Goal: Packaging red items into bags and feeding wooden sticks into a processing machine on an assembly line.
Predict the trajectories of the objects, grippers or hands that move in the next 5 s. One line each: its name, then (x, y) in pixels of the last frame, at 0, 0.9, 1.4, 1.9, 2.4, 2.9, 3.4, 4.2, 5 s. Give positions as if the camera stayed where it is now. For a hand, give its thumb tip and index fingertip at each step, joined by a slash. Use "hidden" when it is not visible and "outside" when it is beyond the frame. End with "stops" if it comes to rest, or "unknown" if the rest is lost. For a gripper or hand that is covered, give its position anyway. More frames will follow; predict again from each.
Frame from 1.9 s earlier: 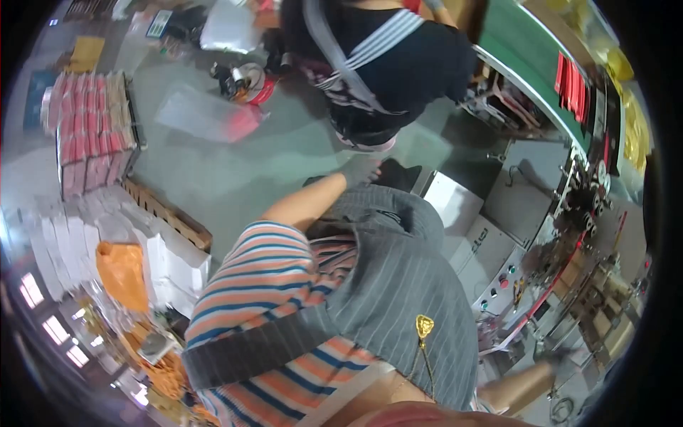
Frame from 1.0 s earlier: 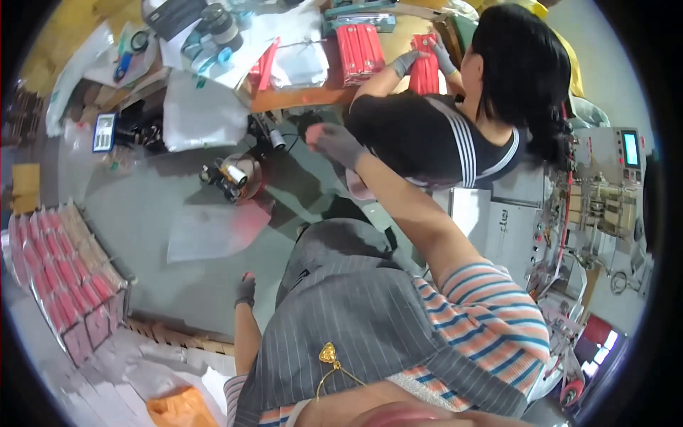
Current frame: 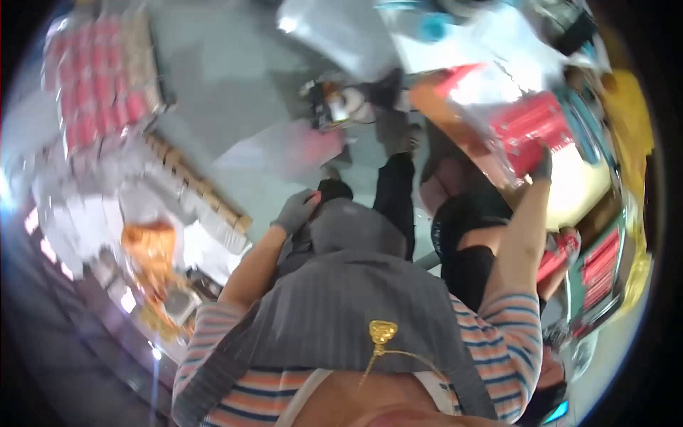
sealed clear pack of red sleeves: (530, 132) (234, 159) (267, 169) hidden hidden hidden hidden hidden hidden
large translucent plastic sack: (283, 152) (287, 156) (289, 159) (294, 182) (285, 158) (278, 159) (278, 159) (320, 190) (307, 155)
blue-backed label roll: hidden hidden hidden hidden hidden (427, 9) (265, 116) (359, 183) (419, 13)
left hand: (314, 199)/(314, 196) (247, 155)/(245, 143) (238, 172)/(243, 177) (229, 199)/(237, 209) (235, 172)/(227, 163) (238, 156)/(237, 146) (255, 91)/(262, 94) (309, 127)/(310, 128) (247, 186)/(252, 184)
right hand: (537, 135)/(529, 131) (240, 154)/(252, 141) (292, 169)/(293, 157) (317, 178)/(321, 160) (323, 169)/(333, 147) (434, 38)/(430, 15) (272, 126)/(277, 125) (371, 191)/(374, 190) (400, 155)/(411, 141)

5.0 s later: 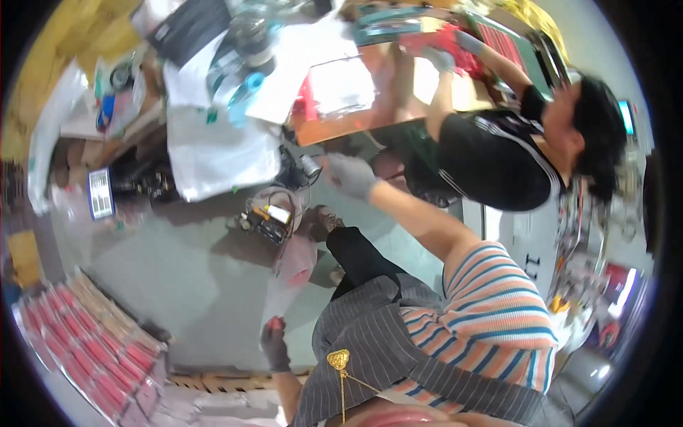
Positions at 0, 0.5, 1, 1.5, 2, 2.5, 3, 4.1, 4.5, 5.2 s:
bundle of red-sleeved chopsticks: hidden hidden hidden (482, 48) (482, 48) (430, 55) (432, 62) (556, 107) (571, 187) (559, 227)
left hand: (275, 323)/(278, 320) (371, 283)/(365, 274) (490, 263)/(485, 256) (561, 184)/(558, 179) (564, 113)/(562, 107) (426, 42)/(417, 40) (425, 44)/(420, 56) (555, 99)/(545, 92) (577, 168)/(562, 156) (507, 247)/(505, 241)
right hand: (332, 181)/(327, 166) (455, 303)/(456, 297) (499, 269)/(497, 266) (532, 195)/(528, 190) (512, 62)/(508, 57) (437, 40)/(437, 52) (438, 43)/(431, 52) (557, 81)/(546, 65) (588, 154)/(583, 154) (570, 198)/(564, 200)

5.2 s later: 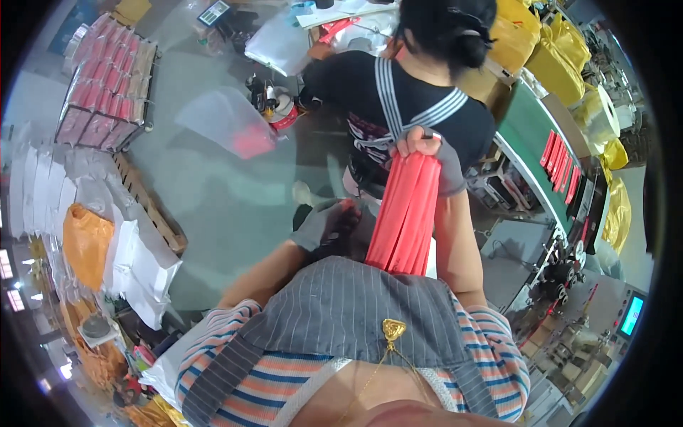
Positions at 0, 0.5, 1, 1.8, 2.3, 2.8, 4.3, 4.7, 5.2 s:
bundle of red-sleeved chopsticks: (406, 211) (289, 118) (292, 102) (306, 81) (289, 64) (268, 61) (377, 39) (408, 70) (416, 71)
small clear plastic bag: hidden (326, 13) (361, 24) outside (316, 0) (239, 5) (381, 6) (418, 30) (431, 28)
left hand: (345, 200)/(354, 207) (240, 106)/(247, 113) (345, 70)/(343, 73) (334, 39)/(335, 43) (330, 10)/(334, 13) (242, 57)/(233, 55) (386, 29)/(389, 31) (416, 59)/(417, 61) (421, 56)/(419, 59)
right hand: (424, 142)/(419, 151) (296, 65)/(294, 72) (310, 70)/(304, 75) (339, 52)/(340, 50) (323, 23)/(328, 20) (268, 70)/(285, 73) (413, 15)/(419, 19) (463, 28)/(471, 37) (461, 52)/(463, 58)

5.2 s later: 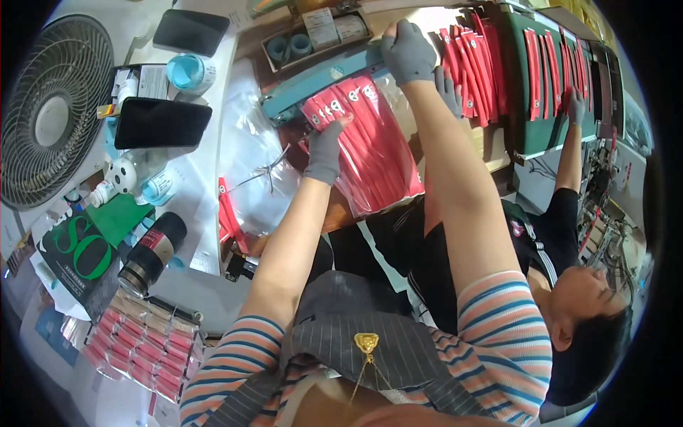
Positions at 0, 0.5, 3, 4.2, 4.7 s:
large translucent plastic sack: hidden hidden (263, 335) (295, 363) hidden
bundle of red-sleeved chopsticks: (363, 144) (348, 164) (278, 315) hidden hidden
small clear plastic bag: (363, 139) (347, 155) (278, 315) hidden hidden
left hand: (348, 117)/(340, 109) (331, 151)/(325, 139) (275, 343)/(269, 336) (351, 336)/(347, 327) (481, 335)/(485, 327)
right hand: (390, 28)/(398, 32) (387, 113)/(395, 107) (281, 315)/(273, 310) (431, 341)/(441, 331) (481, 342)/(484, 323)

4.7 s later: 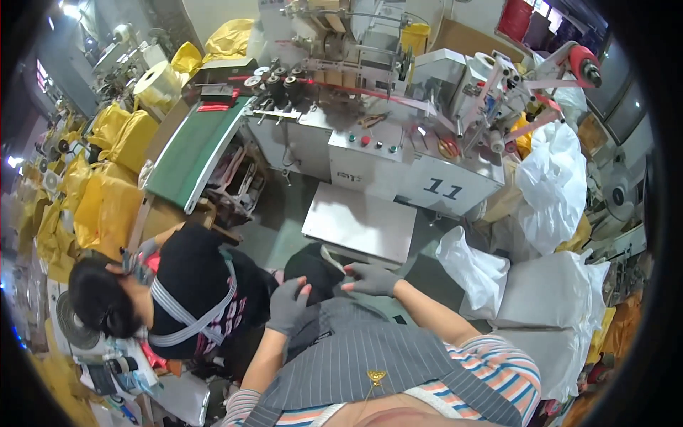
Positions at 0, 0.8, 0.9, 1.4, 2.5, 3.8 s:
left hand: (309, 287)/(304, 279) (259, 80)/(259, 79) (260, 59)/(259, 58) outside outside (284, 3)/(284, 9)
right hand: (346, 288)/(347, 271) (306, 16)/outside (310, 15)/outside (331, 22)/(317, 5) outside outside

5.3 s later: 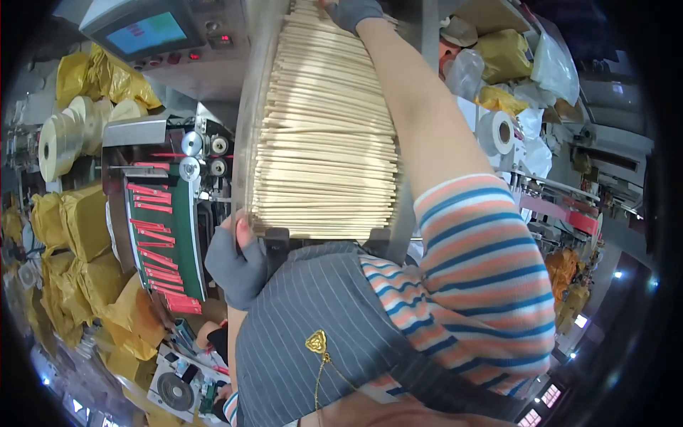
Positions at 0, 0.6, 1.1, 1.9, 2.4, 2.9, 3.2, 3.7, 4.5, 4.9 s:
handful of wooden sticks: (336, 19) (315, 63) (322, 64) hidden hidden hidden hidden hidden hidden hidden
handful of wooden sticks: hidden hidden hidden hidden (338, 20) (318, 65) (305, 143) (319, 102) hidden hidden
left hand: (240, 222)/(238, 214) (238, 207)/(236, 202) (236, 199)/(234, 197) (237, 208)/(234, 202) unknown
right hand: (326, 3)/(342, 2) (300, 85)/(316, 44) (304, 98)/(299, 40) outside outside (293, 49)/(323, 35) (295, 185)/(319, 102) (314, 134)/(276, 73) (378, 37)/(374, 11) (348, 115)/(345, 109)

